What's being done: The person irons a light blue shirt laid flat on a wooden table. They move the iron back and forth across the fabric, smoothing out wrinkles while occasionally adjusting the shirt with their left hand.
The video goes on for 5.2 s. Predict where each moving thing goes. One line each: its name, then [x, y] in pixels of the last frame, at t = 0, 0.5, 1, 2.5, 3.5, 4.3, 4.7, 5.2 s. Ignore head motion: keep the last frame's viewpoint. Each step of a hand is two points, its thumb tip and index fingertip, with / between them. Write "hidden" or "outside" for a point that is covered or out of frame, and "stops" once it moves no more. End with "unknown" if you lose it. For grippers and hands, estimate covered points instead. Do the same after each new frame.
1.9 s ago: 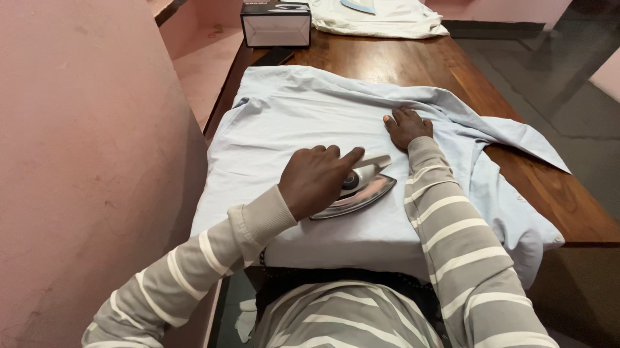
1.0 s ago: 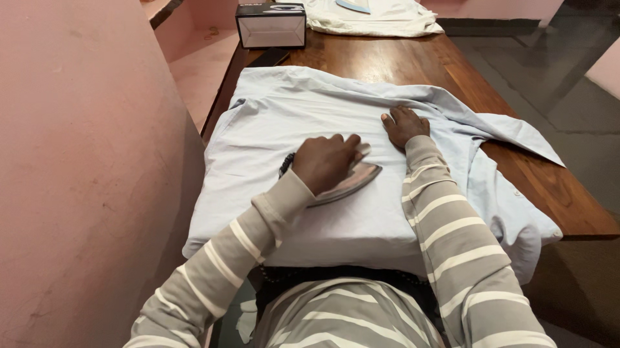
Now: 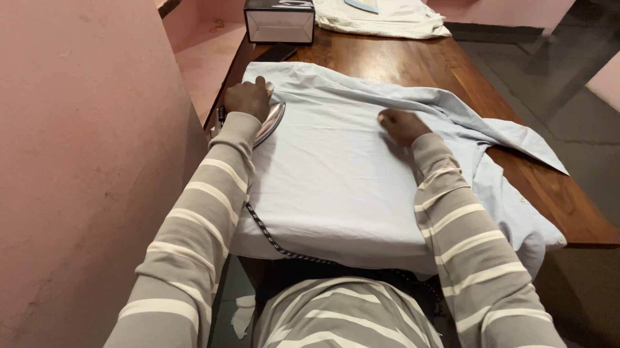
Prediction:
chrome and white iron with braided cord: [260, 120] [268, 127] [309, 148] [271, 133] [259, 130] [392, 201] [381, 184] [317, 138]
left hand: [268, 93]/[258, 89] [279, 98]/[268, 96] [327, 123]/[317, 116] [281, 104]/[269, 99] [268, 100]/[256, 96] [417, 177]/[412, 168] [401, 157]/[394, 147] [328, 106]/[319, 99]
right hand: [380, 119]/[380, 118] [377, 126]/[379, 118] [380, 125]/[383, 115] [412, 110]/[412, 115] stops

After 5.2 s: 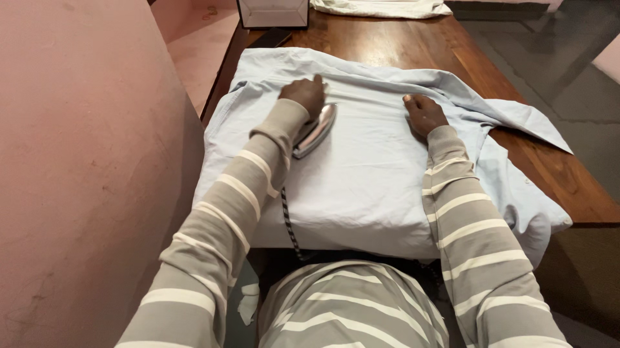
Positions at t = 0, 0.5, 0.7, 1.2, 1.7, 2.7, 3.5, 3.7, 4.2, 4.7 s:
chrome and white iron with braided cord: [313, 125] [253, 109] [255, 113] [304, 130] [387, 188] [288, 120] [329, 120] [328, 118] [325, 94] [325, 92]
left hand: [324, 92]/[315, 84] [254, 81]/[245, 69] [262, 81]/[251, 77] [317, 105]/[312, 93] [418, 166]/[409, 148] [290, 74]/[273, 76] [310, 63]/[299, 79] [307, 62]/[291, 73] [277, 100]/[268, 91] [276, 102]/[266, 89]
right hand: [406, 97]/[408, 99] [407, 98]/[409, 98] [406, 98]/[408, 101] [405, 99]/[408, 100] [403, 99]/[405, 101] [407, 98]/[410, 99] [333, 107]/[339, 80] [336, 112]/[337, 94] [346, 85]/[341, 77] [330, 82]/[339, 70]

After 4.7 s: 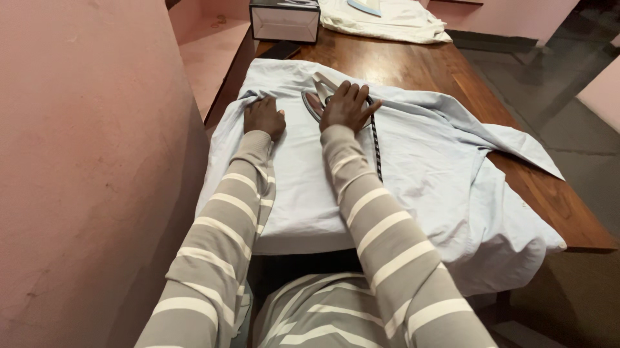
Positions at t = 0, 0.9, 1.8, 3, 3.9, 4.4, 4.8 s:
chrome and white iron with braided cord: [331, 105] [421, 124] [348, 141] [377, 117] [320, 176] [365, 117] [378, 115]
left hand: [282, 112]/[272, 99] [282, 113]/[270, 99] [284, 115]/[280, 108] [284, 113]/[278, 104] [283, 108]/[276, 102] [283, 110]/[277, 106] [284, 116]/[277, 113]
right hand: [337, 97]/[346, 85] [438, 119]/[439, 104] [359, 115]/[360, 112] [391, 99]/[393, 92] [321, 129]/[327, 140] [377, 101]/[381, 99] [389, 102]/[395, 94]

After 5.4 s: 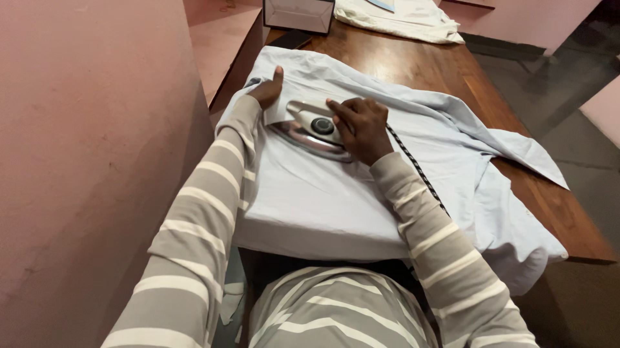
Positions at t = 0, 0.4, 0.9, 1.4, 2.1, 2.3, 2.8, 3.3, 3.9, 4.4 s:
chrome and white iron with braided cord: [320, 132] [297, 185] [323, 166] [388, 128] [360, 110] [342, 102] [348, 111] [425, 123] [409, 128] [345, 149]
left hand: [289, 92]/[270, 86] [266, 60]/[274, 86] [264, 63]/[271, 72] [287, 93]/[284, 90] [298, 103]/[283, 92] [300, 103]/[292, 90] [298, 104]/[288, 94] stops
right hand: [335, 119]/[329, 105] [315, 166]/[298, 150] [347, 154]/[337, 137] [406, 113]/[405, 104] [379, 101]/[373, 92] [355, 94]/[354, 73] [373, 102]/[359, 84] [444, 112]/[445, 107] [422, 98]/[424, 100] [351, 116]/[351, 117]

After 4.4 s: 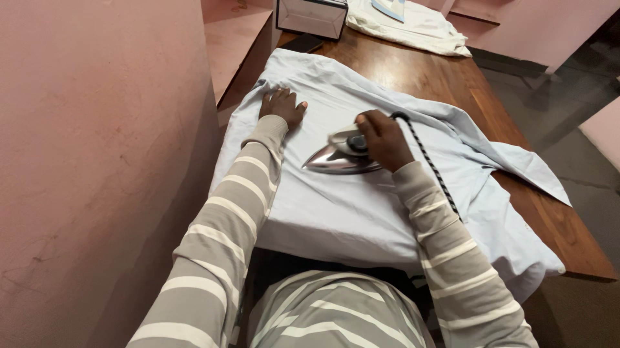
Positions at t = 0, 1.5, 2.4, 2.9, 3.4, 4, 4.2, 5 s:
chrome and white iron with braided cord: [353, 152] [425, 173] [327, 165] [421, 147] [419, 142] [350, 116] [347, 114] [418, 128]
left hand: [304, 104]/[293, 94] [327, 120]/[321, 116] [309, 85]/[307, 96] [308, 85]/[306, 101] [312, 85]/[309, 98] [311, 83]/[309, 92] [312, 88]/[311, 93] [315, 100]/[311, 102]
right hand: [360, 119]/[360, 120] [440, 142]/[438, 145] [332, 130]/[337, 135] [432, 114]/[436, 123] [424, 109]/[437, 112] [328, 100]/[340, 79] [326, 103]/[338, 77] [405, 103]/[416, 100]

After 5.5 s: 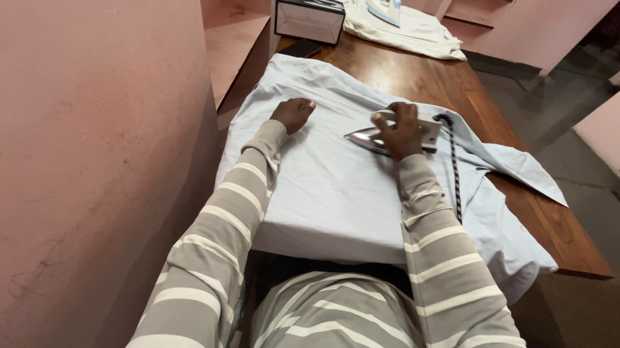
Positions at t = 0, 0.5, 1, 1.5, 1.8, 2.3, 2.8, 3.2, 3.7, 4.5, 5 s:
chrome and white iron with braided cord: [395, 135] [328, 156] [360, 177] [432, 177] [431, 177] [393, 162] [368, 134] [372, 133] [436, 165] [374, 141] [342, 136]
left hand: [313, 104]/[309, 105] [311, 103]/[308, 104] [310, 106]/[306, 107] [311, 107]/[307, 110] [312, 108]/[308, 110] [313, 108]/[309, 110] [313, 108]/[309, 110] [312, 108]/[308, 108] [313, 106]/[308, 108] [312, 103]/[305, 108] [311, 91]/[307, 107]
right hand: [376, 117]/[388, 109] [314, 163]/[317, 127] [354, 189]/[358, 156] [422, 183]/[430, 151] [421, 182]/[431, 149] [394, 162]/[391, 130] [354, 122]/[354, 99] [361, 127]/[364, 95] [447, 137]/[445, 133] [354, 110]/[378, 121] [321, 113]/[346, 116]

